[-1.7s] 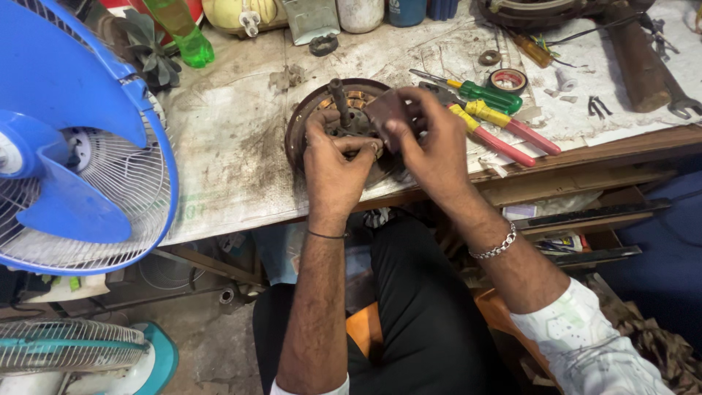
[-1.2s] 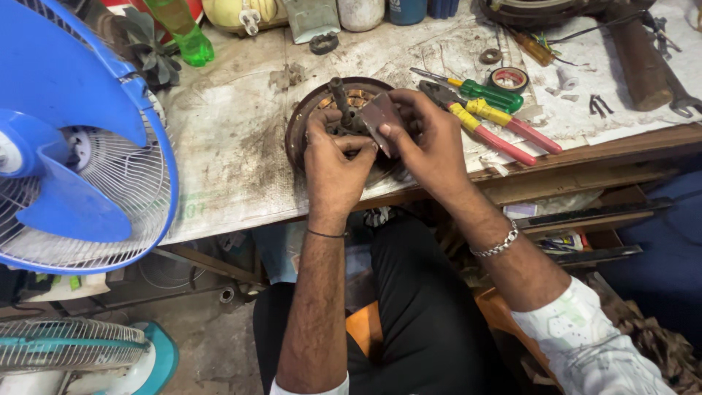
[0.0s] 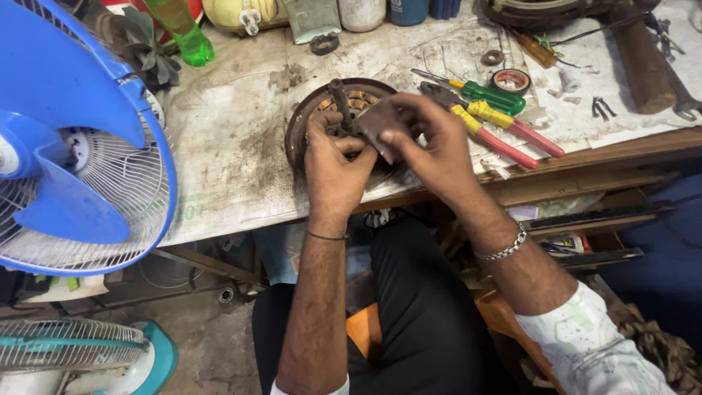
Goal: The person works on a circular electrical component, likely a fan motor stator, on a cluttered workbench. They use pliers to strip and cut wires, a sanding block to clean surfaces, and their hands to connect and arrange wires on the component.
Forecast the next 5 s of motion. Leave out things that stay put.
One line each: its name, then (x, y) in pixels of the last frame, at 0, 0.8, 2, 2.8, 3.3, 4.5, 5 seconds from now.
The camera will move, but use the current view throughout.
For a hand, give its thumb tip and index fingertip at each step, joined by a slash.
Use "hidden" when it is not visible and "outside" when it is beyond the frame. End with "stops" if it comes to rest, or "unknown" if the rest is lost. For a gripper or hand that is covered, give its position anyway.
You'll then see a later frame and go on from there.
brown sanding block: (381, 124) (389, 117) (386, 122) (399, 108) (526, 48) (521, 59) (521, 59)
left hand: (371, 146)/(338, 117) (371, 146)/(338, 118) (369, 147)/(337, 119) (365, 147)/(336, 118) (367, 140)/(339, 113) (297, 162)/(278, 136) (303, 155)/(286, 131)
right hand: (388, 129)/(395, 95) (392, 126)/(402, 94) (388, 129)/(397, 97) (390, 120)/(402, 88) (516, 63)/(534, 32) (536, 32)/(552, 18) (523, 35)/(539, 22)

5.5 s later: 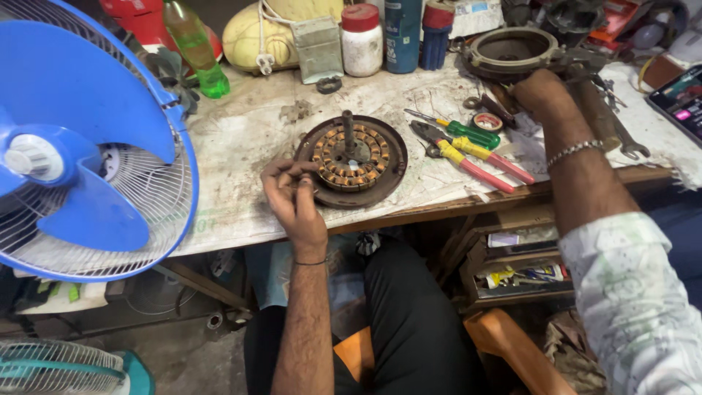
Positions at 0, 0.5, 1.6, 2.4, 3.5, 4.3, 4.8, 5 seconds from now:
red and yellow handled pliers: (454, 147) (454, 147) (454, 147) (454, 147) (454, 147) (434, 146) (449, 92) (438, 106)
yellow wire twisted with green: hidden (453, 103) (361, 168) (345, 163) (355, 165) (339, 143) (329, 137) (351, 146)
left hand: (304, 181)/(291, 160) (306, 176)/(296, 160) (362, 175)/(370, 173) (354, 177)/(353, 160) (356, 174)/(359, 162) (334, 159)/(337, 153) (323, 155)/(323, 142) (343, 158)/(348, 152)
right hand: (491, 83)/(510, 81) (460, 114)/(462, 114) (375, 196)/(368, 203) (371, 206)/(359, 202) (366, 206)/(364, 184) (427, 163)/(443, 150) (443, 110)/(440, 111) (409, 134)/(404, 123)

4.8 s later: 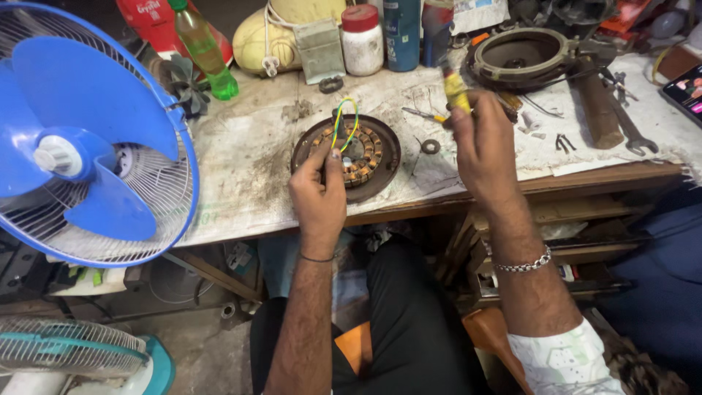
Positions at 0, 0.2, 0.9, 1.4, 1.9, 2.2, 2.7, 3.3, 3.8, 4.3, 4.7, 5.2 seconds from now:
red and yellow handled pliers: (455, 90) (443, 104) (419, 125) (445, 118) (436, 116) (427, 126) (385, 156) (394, 144) (396, 140) (438, 114) (432, 134) (427, 133)
yellow wire twisted with green: (342, 136) (364, 145) (397, 157) (403, 164) (391, 162) (335, 132) (313, 119) (352, 122) (346, 117) (323, 129) (371, 147) (403, 162)
left hand: (336, 154)/(336, 141) (355, 157)/(361, 150) (383, 166)/(396, 171) (390, 183)/(403, 191) (376, 179)/(377, 165) (335, 153)/(330, 134) (315, 143)/(305, 122) (344, 149)/(341, 132) (340, 145)/(337, 128) (321, 148)/(318, 133) (362, 161)/(367, 150) (394, 181)/(399, 175)
right hand: (456, 108)/(454, 108) (421, 133)/(417, 121) (402, 168)/(393, 152) (404, 154)/(402, 150) (413, 141)/(409, 148) (410, 173)/(432, 156) (404, 214)/(392, 183) (416, 182)/(397, 164) (413, 185)/(398, 170) (429, 156)/(446, 141) (424, 152)/(429, 135) (413, 159)/(410, 153)

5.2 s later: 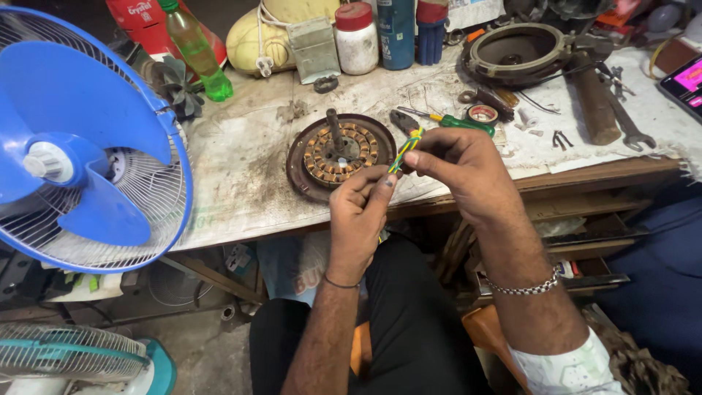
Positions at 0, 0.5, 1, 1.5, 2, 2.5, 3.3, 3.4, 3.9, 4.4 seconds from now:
yellow wire twisted with green: (399, 161) (378, 174) (374, 187) (373, 172) (391, 173) (379, 191) (390, 170) (380, 190) (398, 188) (390, 186)
green wire piece: hidden hidden hidden hidden hidden (436, 150) (422, 210) (428, 187) (442, 207) (458, 230)
yellow wire piece: hidden hidden hidden hidden hidden hidden (414, 145) (424, 158) (426, 135) (416, 139)
left hand: (391, 180)/(396, 174) (371, 180)/(374, 177) (364, 175)/(368, 187) (381, 172)/(385, 179) (392, 179)/(397, 195) (388, 194)/(389, 199) (395, 178)/(409, 186) (388, 179)/(406, 180) (408, 190)/(415, 206) (390, 183)/(392, 173)
right hand: (410, 158)/(406, 152) (391, 178)/(393, 168) (387, 195)/(389, 191) (405, 167)/(410, 162) (417, 149)/(427, 151) (487, 103)/(500, 109) (419, 143)/(415, 140) (447, 122)/(450, 115) (405, 163)/(404, 155) (396, 168)/(396, 166)

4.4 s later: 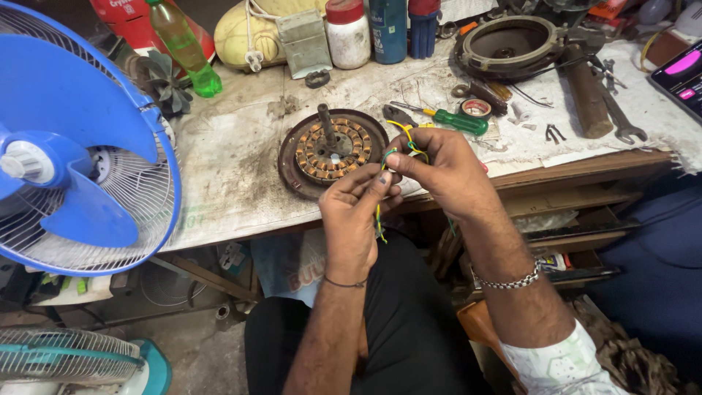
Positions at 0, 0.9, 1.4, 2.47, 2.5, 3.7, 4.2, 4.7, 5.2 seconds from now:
yellow wire twisted with green: (383, 181) (374, 171) (436, 144) (403, 146) (396, 145) (348, 170) (353, 168) (355, 168) (340, 175)
green wire piece: (451, 225) (453, 204) (454, 194) (442, 202) (438, 198) hidden hidden (457, 145) (457, 145)
green wire piece: hidden (374, 147) (386, 203) (265, 89) stops
yellow wire piece: (408, 134) (410, 134) (516, 82) (449, 98) (446, 95) (408, 107) stops
left hand: (383, 178)/(384, 168) (378, 179)/(372, 181) (386, 201)/(377, 203) (397, 156)/(411, 162) (390, 153)/(406, 158) (337, 190)/(338, 174) (342, 179)/(343, 164) (348, 173)/(345, 165) (346, 171)/(342, 165)
right hand: (389, 163)/(389, 161) (384, 155)/(387, 152) (487, 90)/(498, 93) (431, 111)/(427, 106) (434, 108)/(427, 103) (366, 179)/(367, 159) (366, 176)/(371, 163) (370, 177)/(367, 157) (363, 179)/(364, 158)

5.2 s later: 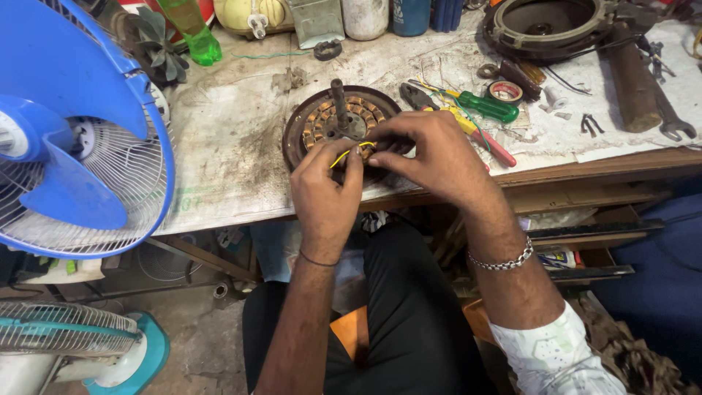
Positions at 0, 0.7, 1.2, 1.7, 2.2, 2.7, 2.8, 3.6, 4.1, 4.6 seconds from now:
red and yellow handled pliers: (446, 115) (436, 119) (442, 87) (421, 73) (410, 78) (506, 41) (488, 52) (404, 98) (416, 103) (419, 114)
yellow wire twisted with green: (349, 153) (338, 219) (336, 213) (324, 155) (338, 158) (323, 193) (324, 195) (319, 181) (387, 171) (393, 187)
left hand: (355, 149)/(352, 142) (332, 154)/(333, 151) (311, 142)/(313, 143) (238, 143)/(259, 151) (261, 146)/(278, 153) (235, 175)/(249, 184) (235, 178)/(250, 184) (254, 164)/(220, 155) (377, 174)/(377, 163) (388, 192)/(381, 185)
right hand: (373, 158)/(375, 135) (432, 156)/(450, 128) (452, 95)/(453, 99) (409, 144)/(413, 128) (392, 140)/(400, 131) (466, 96)/(489, 86) (453, 104)/(478, 98) (391, 164)/(394, 153) (403, 178)/(402, 162) (410, 184)/(402, 174)

